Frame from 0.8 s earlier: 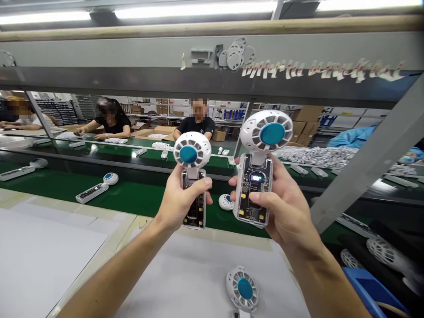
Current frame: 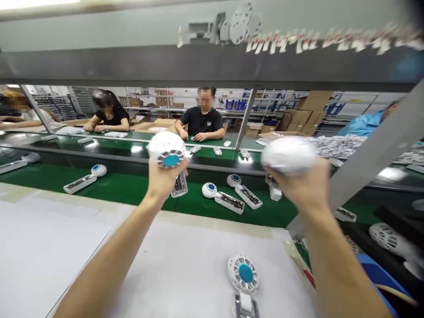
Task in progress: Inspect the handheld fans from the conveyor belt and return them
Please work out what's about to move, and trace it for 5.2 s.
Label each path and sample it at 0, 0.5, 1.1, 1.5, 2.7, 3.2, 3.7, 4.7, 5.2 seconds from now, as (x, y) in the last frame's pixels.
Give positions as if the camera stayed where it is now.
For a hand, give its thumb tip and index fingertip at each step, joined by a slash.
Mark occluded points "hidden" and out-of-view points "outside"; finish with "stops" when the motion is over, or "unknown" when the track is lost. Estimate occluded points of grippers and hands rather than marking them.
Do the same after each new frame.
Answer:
white handheld fan with teal hub: (171, 164) (181, 186) (165, 178) (16, 164) stops
white handheld fan with teal hub: (285, 164) (279, 193) (80, 167) stops
white handheld fan with teal hub: (224, 198) (224, 198) (224, 198) (203, 190) (218, 154) hidden hidden hidden (84, 155)
white handheld fan with teal hub: (244, 192) (244, 192) (224, 185) (254, 165) hidden hidden hidden (243, 163) (251, 176)
left hand: (189, 157)/(181, 162) (184, 177)/(181, 177) (182, 181)/(175, 179) (201, 186)/(196, 187) (219, 179)/(207, 144) (217, 177)/(203, 142) (214, 184)/(201, 144) (211, 175)/(201, 147) (158, 143)/(149, 146)
right hand: (257, 167)/(266, 151) (248, 186)/(254, 179) (219, 194)/(222, 188) (227, 179)/(229, 173) (249, 177)/(251, 143) (245, 178)/(248, 141) (246, 187)/(244, 143) (237, 181)/(236, 147) unknown

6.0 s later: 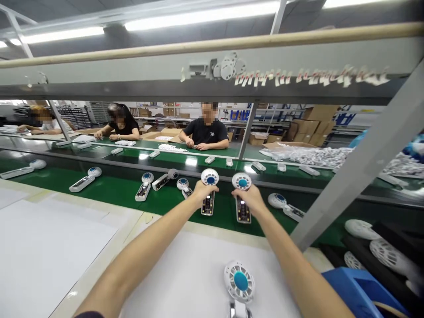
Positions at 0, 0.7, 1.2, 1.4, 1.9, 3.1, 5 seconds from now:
white handheld fan with teal hub: (209, 193) (97, 176) stops
white handheld fan with teal hub: (242, 197) (109, 182) stops
white handheld fan with teal hub: (164, 179) (155, 174) (152, 168) (158, 155) (194, 154) (183, 160) (192, 183)
white handheld fan with teal hub: (185, 188) (185, 188) (173, 176) (198, 166) (235, 163) (241, 163) (280, 177)
left hand: (217, 180)/(214, 182) (167, 173)/(162, 169) (160, 167)/(160, 171) (163, 162)/(166, 163) (206, 174)/(196, 154) (204, 182)/(198, 155) (209, 179)/(200, 175)
right hand: (232, 191)/(236, 186) (179, 193)/(183, 184) (168, 177)/(169, 182) (200, 171)/(196, 165) (229, 178)/(240, 148) (233, 182)/(238, 149) (253, 172)/(256, 170)

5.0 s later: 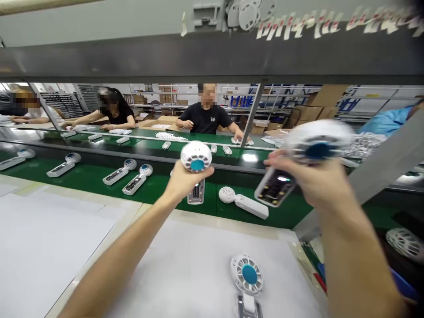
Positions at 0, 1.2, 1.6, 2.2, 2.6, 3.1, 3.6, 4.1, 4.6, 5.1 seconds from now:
white handheld fan with teal hub: (196, 172) (178, 187) stops
white handheld fan with teal hub: (298, 163) (244, 190) stops
white handheld fan with teal hub: hidden (162, 178) (159, 161) (205, 147) (204, 149) (206, 149) (204, 149) (206, 149) (193, 160) (116, 147)
white handheld fan with teal hub: (244, 202) (215, 196) (219, 177) (251, 148) (254, 148) (248, 152) (251, 152) (248, 153) (253, 179) (298, 168)
left hand: (214, 167)/(204, 163) (167, 177)/(160, 174) (168, 159)/(165, 158) (216, 172)/(202, 137) (215, 172)/(202, 137) (213, 173)/(202, 137) (215, 173)/(202, 139) (218, 172)/(206, 142) (212, 157)/(200, 152) (153, 134)/(146, 139)
right hand: (265, 158)/(267, 156) (216, 196)/(217, 191) (224, 175)/(216, 179) (242, 172)/(249, 136) (245, 174)/(253, 131) (241, 176)/(247, 136) (241, 174)/(247, 135) (239, 174)/(246, 134) (234, 169)/(234, 160) unknown

